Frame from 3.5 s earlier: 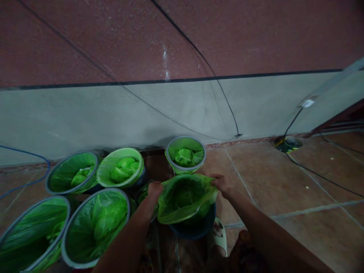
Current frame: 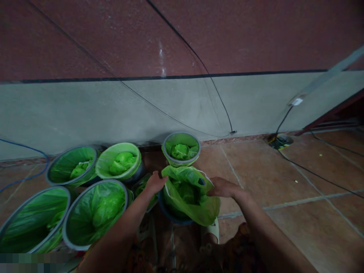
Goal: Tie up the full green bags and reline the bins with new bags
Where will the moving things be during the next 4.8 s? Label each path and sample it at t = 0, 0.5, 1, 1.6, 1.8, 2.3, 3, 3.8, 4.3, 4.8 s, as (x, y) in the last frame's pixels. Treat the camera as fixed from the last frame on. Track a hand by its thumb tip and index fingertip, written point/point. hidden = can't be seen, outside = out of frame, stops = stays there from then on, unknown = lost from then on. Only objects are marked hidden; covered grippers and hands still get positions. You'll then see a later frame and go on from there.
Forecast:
full green drawstring bag: (189, 196) (191, 195) (190, 196) (191, 203) (192, 201) (191, 204) (177, 196) (178, 199) stops
left hand: (166, 177)/(160, 174) (169, 181)/(172, 183) (172, 182)/(171, 174) (188, 185)/(190, 189) (186, 187)/(187, 189) (189, 189)/(189, 187) (170, 157)/(171, 153) (184, 169)/(188, 170) (180, 164)/(182, 172) (181, 168)/(183, 175)
right hand: (209, 195)/(206, 191) (204, 178)/(198, 177) (200, 189)/(200, 193) (190, 198)/(186, 195) (191, 190)/(187, 186) (191, 189)/(183, 181) (196, 168)/(196, 165) (186, 162)/(185, 169) (201, 157)/(201, 155) (194, 183)/(200, 190)

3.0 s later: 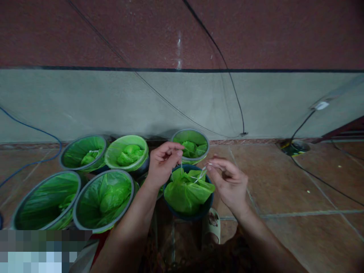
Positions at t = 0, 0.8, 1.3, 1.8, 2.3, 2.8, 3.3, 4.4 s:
left hand: (183, 152)/(184, 149) (193, 166)/(197, 167) (190, 161)/(191, 169) (190, 165)/(191, 172) (186, 164)/(186, 168) (188, 166)/(189, 172) (199, 177)/(199, 185) (194, 176)/(196, 174)
right hand: (209, 166)/(209, 163) (198, 159)/(195, 167) (214, 155)/(213, 153) (203, 182)/(208, 189) (204, 170)/(210, 179) (204, 171)/(203, 179) (195, 167)/(194, 178) (191, 182)/(195, 187)

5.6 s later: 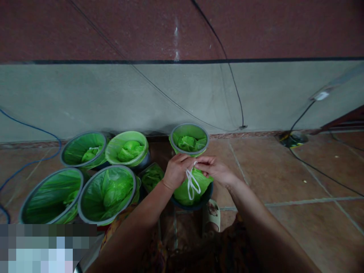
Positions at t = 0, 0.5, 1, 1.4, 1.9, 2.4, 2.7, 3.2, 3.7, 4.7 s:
left hand: (194, 164)/(196, 163) (189, 166)/(189, 170) (183, 167)/(180, 174) (195, 161)/(192, 163) (192, 158)/(191, 167) (193, 166)/(191, 164) (188, 162)/(193, 161) (195, 163)/(194, 163) (197, 165)/(193, 165) (191, 160)/(186, 152)
right hand: (195, 165)/(193, 166) (212, 155)/(210, 158) (206, 158)/(208, 163) (197, 150)/(193, 155) (189, 163)/(188, 165) (194, 171)/(196, 173) (196, 165)/(195, 168) (194, 163)/(195, 169) (197, 165)/(196, 168) (195, 172)/(194, 173)

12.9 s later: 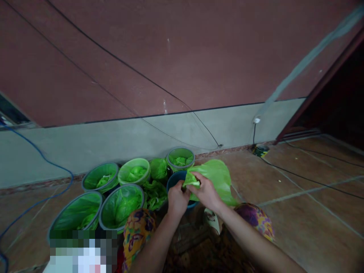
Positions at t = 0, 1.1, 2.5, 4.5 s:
empty green plastic bag: (212, 180) (195, 184) (186, 176) (168, 213)
left hand: (188, 189)/(189, 187) (148, 176)/(150, 174) (144, 175)/(145, 182) (119, 179)/(120, 180)
right hand: (189, 187)/(188, 174) (241, 168)/(233, 164) (230, 191)/(224, 181) unknown

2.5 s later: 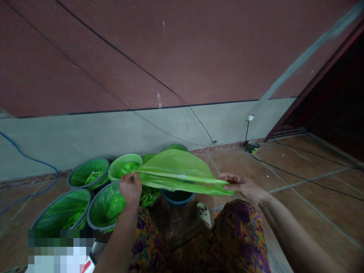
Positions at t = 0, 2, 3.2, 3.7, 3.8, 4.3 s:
empty green plastic bag: (179, 173) (160, 210) (170, 229) (154, 245) (148, 246) (147, 248)
left hand: (135, 172)/(136, 179) (108, 176)/(108, 178) (140, 220)/(139, 214) (124, 234)/(125, 222) (115, 243)/(115, 230) (109, 246)/(108, 233)

